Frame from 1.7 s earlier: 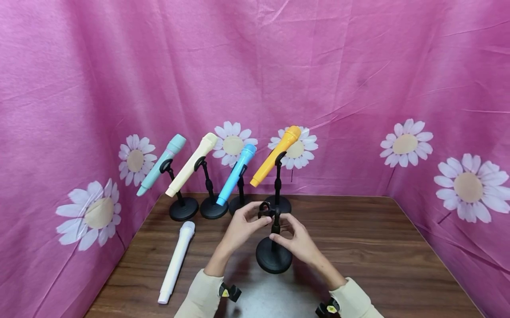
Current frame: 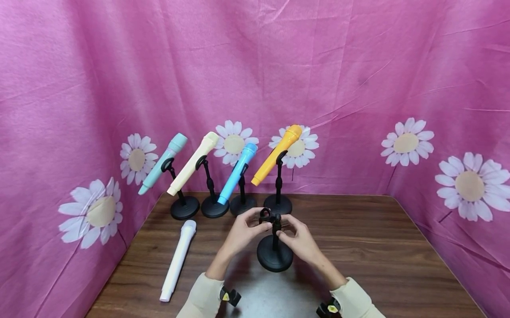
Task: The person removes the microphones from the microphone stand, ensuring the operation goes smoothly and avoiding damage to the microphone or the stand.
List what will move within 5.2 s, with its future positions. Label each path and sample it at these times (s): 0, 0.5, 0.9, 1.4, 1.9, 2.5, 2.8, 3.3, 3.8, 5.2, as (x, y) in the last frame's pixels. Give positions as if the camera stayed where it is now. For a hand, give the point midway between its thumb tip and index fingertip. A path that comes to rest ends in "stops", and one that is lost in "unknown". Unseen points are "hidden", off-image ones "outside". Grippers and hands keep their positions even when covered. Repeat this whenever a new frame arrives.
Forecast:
black microphone stand: (275, 240) (275, 240) (276, 240) (275, 240) (276, 240) (276, 241) (276, 241) (276, 240) (276, 240) (285, 237)

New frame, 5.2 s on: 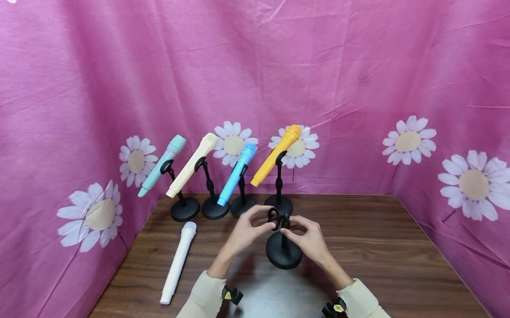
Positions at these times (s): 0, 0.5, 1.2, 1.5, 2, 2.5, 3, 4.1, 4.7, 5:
black microphone stand: (284, 238) (292, 234) (324, 218) (340, 212) (361, 205) (375, 200) (380, 197) stops
left hand: (279, 218) (285, 213) (289, 205) (291, 201) (288, 192) (284, 182) (285, 173) stops
right hand: (287, 228) (300, 222) (336, 207) (354, 200) (377, 192) (393, 187) (398, 183) (398, 183) (398, 188) (376, 193)

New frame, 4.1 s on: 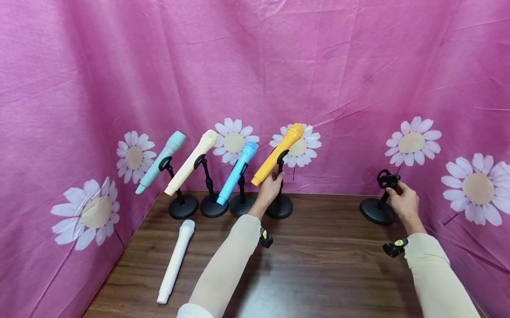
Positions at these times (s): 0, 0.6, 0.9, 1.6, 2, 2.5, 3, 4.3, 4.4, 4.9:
black microphone stand: (280, 183) (281, 183) (280, 184) (283, 193) (285, 199) (285, 210) (279, 223) (277, 236) stops
orange microphone: (278, 153) (278, 154) (278, 154) (282, 159) (284, 163) (285, 170) (279, 182) (276, 196) stops
left hand: (287, 170) (288, 170) (288, 171) (293, 179) (296, 184) (297, 195) (290, 207) (288, 222) (288, 222) (281, 229)
right hand: (401, 185) (400, 189) (378, 195) (313, 210) (298, 212) (286, 221) (281, 235) (278, 249) stops

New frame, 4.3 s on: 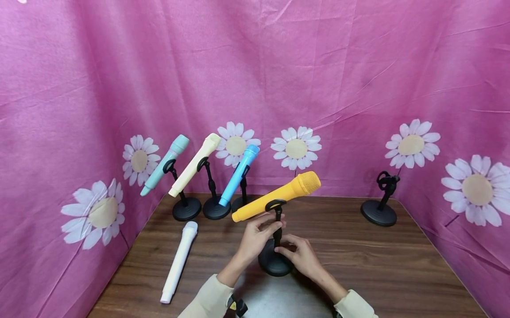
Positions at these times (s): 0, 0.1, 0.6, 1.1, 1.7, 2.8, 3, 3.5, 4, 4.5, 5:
orange microphone: (277, 197) (276, 197) (277, 196) (277, 197) (277, 197) (277, 196) (277, 196) (276, 195) (271, 195) (266, 196) (262, 199)
left hand: (288, 222) (288, 222) (281, 229) (277, 228) (281, 194) (286, 200) (285, 200) (283, 199) (278, 200) (273, 202) (272, 207)
right hand: (279, 249) (279, 249) (279, 248) (280, 239) (280, 232) stops

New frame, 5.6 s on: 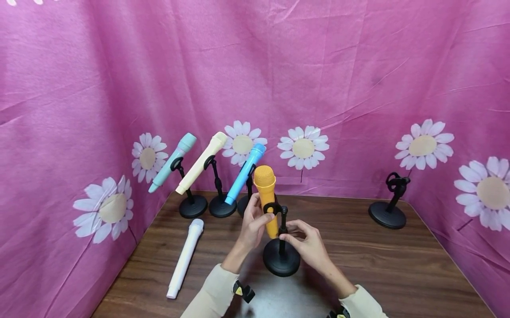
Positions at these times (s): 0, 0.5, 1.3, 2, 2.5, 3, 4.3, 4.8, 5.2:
orange microphone: (268, 199) (268, 199) (268, 199) (268, 197) (268, 193) (268, 187) (268, 174) (264, 166) (256, 159)
left hand: (277, 206) (276, 195) (281, 189) (282, 187) (281, 181) (281, 174) (282, 158) (277, 150) (267, 143)

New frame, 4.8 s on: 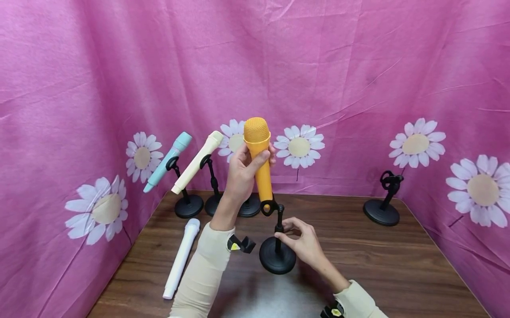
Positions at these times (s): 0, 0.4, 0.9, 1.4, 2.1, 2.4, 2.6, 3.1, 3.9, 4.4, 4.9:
orange microphone: (261, 165) (254, 158) (239, 160) (232, 169) (219, 191) (215, 200) (212, 206) (209, 222) (205, 242) (207, 250) (206, 255)
left hand: (274, 149) (265, 142) (249, 138) (243, 151) (231, 171) (227, 179) (225, 185) (222, 201) (218, 221) (219, 231) (217, 240)

